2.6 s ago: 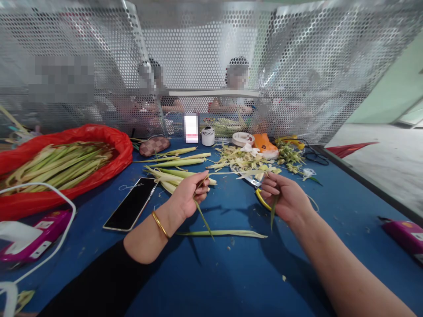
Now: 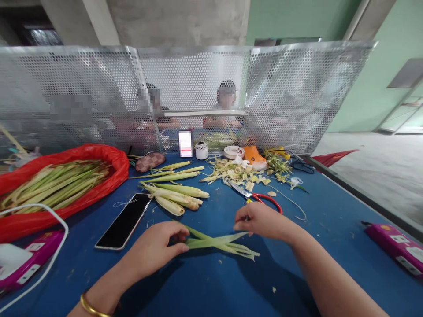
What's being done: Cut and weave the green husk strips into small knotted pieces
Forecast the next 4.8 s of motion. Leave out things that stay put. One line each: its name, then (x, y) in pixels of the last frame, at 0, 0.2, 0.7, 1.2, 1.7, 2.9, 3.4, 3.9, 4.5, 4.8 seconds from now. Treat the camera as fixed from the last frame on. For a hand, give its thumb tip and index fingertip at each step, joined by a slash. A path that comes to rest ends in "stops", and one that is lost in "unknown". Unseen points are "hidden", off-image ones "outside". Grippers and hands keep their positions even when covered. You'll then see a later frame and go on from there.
red and yellow handled scissors: (254, 197) (244, 193) (256, 201) stops
pale green ear of husks: hidden hidden hidden hidden (183, 197) (211, 194) (212, 192) (214, 194) (214, 191) (215, 189)
left hand: (188, 244)/(190, 241) (187, 227)/(188, 230) (200, 250)/(202, 235) (173, 201)/(180, 196) (174, 190)/(179, 190) (204, 192)/(213, 193) (221, 200)/(217, 203) (215, 202)/(210, 195) (225, 210)/(221, 208) (225, 209)/(221, 211)
right hand: (237, 227)/(240, 232) (241, 202)/(243, 207) (218, 237)/(217, 239) (217, 231)/(217, 236) (218, 233)/(219, 235) (225, 206)/(223, 208) (217, 210)/(219, 213) (220, 205)/(221, 214) (226, 204)/(226, 211) (228, 202)/(228, 210)

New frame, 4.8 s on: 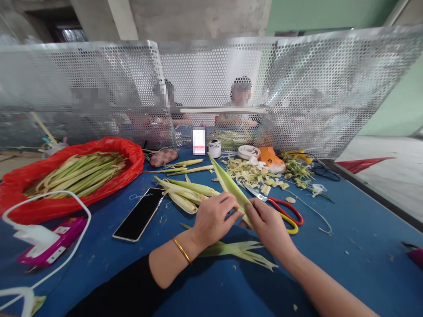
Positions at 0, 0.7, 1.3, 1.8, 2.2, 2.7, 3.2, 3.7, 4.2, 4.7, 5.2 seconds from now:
left hand: (242, 212)/(237, 213) (235, 201)/(228, 194) (236, 196)/(231, 195) (237, 199)/(233, 195) (240, 200)/(235, 199) (243, 209)/(240, 205) (239, 202)/(235, 202) (243, 213)/(235, 205) (245, 218)/(239, 211) (242, 221)/(239, 209) (239, 203)/(239, 207)
right hand: (245, 204)/(244, 212) (242, 202)/(240, 211) (238, 209)/(235, 212) (234, 223)/(242, 219) (235, 216)/(242, 220) (239, 213)/(242, 217) (239, 211)/(240, 218) (236, 217)/(241, 220) (241, 223)/(243, 222) (242, 210)/(240, 219) (240, 217)/(240, 220)

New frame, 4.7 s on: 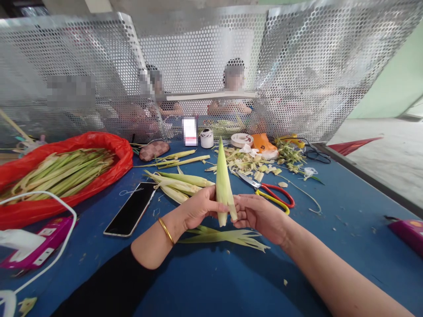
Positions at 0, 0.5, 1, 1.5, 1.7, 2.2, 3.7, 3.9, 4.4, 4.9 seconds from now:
pale green ear of husks: (223, 184) (223, 186) (222, 182) (222, 197) (220, 194) (206, 186) (174, 172) (173, 170) (179, 176) (179, 176)
bunch of green husk strips: (223, 236) (223, 236) (223, 236) (223, 236) (223, 236) (223, 236) (223, 236) (223, 236) (208, 243) (205, 228)
pale green husk strip: hidden (233, 201) (236, 195) (235, 203) (243, 206) (277, 192) (222, 185) (220, 184) (215, 231) hidden
left hand: (233, 209)/(231, 198) (231, 192)/(230, 196) (226, 185)/(225, 195) (231, 188)/(229, 198) (228, 185)/(224, 197) (208, 174)/(212, 179) (196, 169)/(198, 172) (193, 167)/(196, 170) (165, 155)/(164, 154) (194, 166)/(194, 167)
right hand: (232, 198)/(231, 207) (230, 205)/(231, 208) (236, 197)/(234, 204) (231, 201)/(229, 206) (237, 199)/(237, 201) (271, 182)/(270, 188) (242, 192)/(236, 192) (243, 193)/(240, 198) (237, 240)/(243, 241) (237, 231)/(240, 236)

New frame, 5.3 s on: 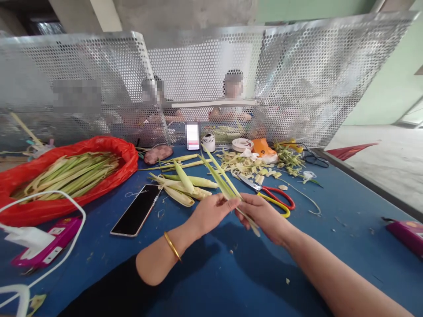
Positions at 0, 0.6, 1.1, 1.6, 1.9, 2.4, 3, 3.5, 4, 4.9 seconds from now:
bunch of green husk strips: (226, 189) (216, 191) (210, 187) (210, 187) (209, 185) (208, 184) (204, 184) (210, 229) (206, 222) (205, 214)
left hand: (240, 200)/(231, 216) (221, 185)/(227, 188) (217, 184)/(220, 185) (220, 186)/(223, 188) (220, 186)/(223, 189) (226, 187)/(231, 194) (235, 205)/(241, 198) (238, 196)/(237, 210) (246, 197)/(235, 204) (234, 183)/(231, 190)
right hand: (233, 199)/(240, 211) (232, 199)/(224, 212) (229, 225)/(230, 222) (228, 221)/(232, 221) (226, 214)/(227, 219) (224, 208)/(233, 221) (246, 198)/(241, 203) (243, 197)/(240, 200) (241, 199)/(236, 195) (272, 199)/(263, 186)

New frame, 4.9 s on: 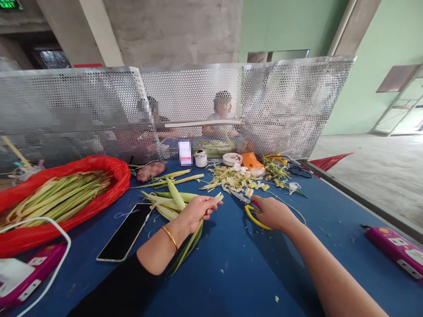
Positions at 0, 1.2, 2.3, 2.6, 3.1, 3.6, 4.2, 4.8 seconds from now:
bunch of green husk strips: (195, 232) (212, 215) (215, 216) (215, 219) (216, 241) (207, 222) (203, 230) (219, 226)
left hand: (223, 200)/(221, 206) (228, 181)/(226, 186) (235, 187)/(233, 190) (234, 187)/(234, 190) (219, 184)/(222, 188) (191, 189)/(192, 192) (176, 231)/(181, 228) (221, 223)/(220, 245)
right hand: (262, 213)/(253, 200) (244, 211)/(245, 200) (242, 204)/(244, 204) (242, 202)/(243, 201) (255, 205)/(253, 201) (209, 231)/(208, 237) (219, 221)/(221, 225) (217, 225)/(218, 228)

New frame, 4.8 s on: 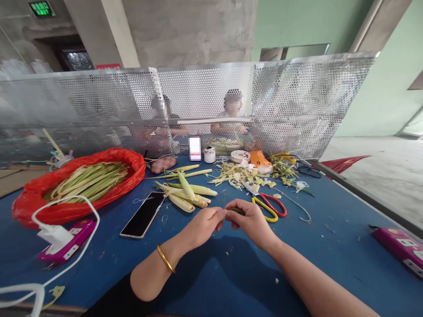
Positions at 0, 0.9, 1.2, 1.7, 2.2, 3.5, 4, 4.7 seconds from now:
bunch of green husk strips: (226, 212) (214, 247) (214, 251) (215, 253) (212, 254) (162, 221) (191, 232) (223, 231)
thin white twist tie: (143, 200) (143, 200) (143, 200) (143, 200) (143, 200) hidden hidden (244, 211)
left hand: (228, 209)/(227, 228) (232, 213)/(235, 222) (235, 216)/(236, 224) (233, 216)/(233, 223) (233, 217)/(234, 225) (167, 179)/(168, 183) (200, 188)/(203, 191) (236, 198)/(237, 207)
right hand: (225, 211)/(225, 214) (229, 208)/(232, 214) (228, 210)/(230, 216) (230, 207)/(228, 207) (227, 211)/(234, 220) (129, 195)/(131, 192) (213, 202)/(217, 206) (234, 195)/(234, 204)

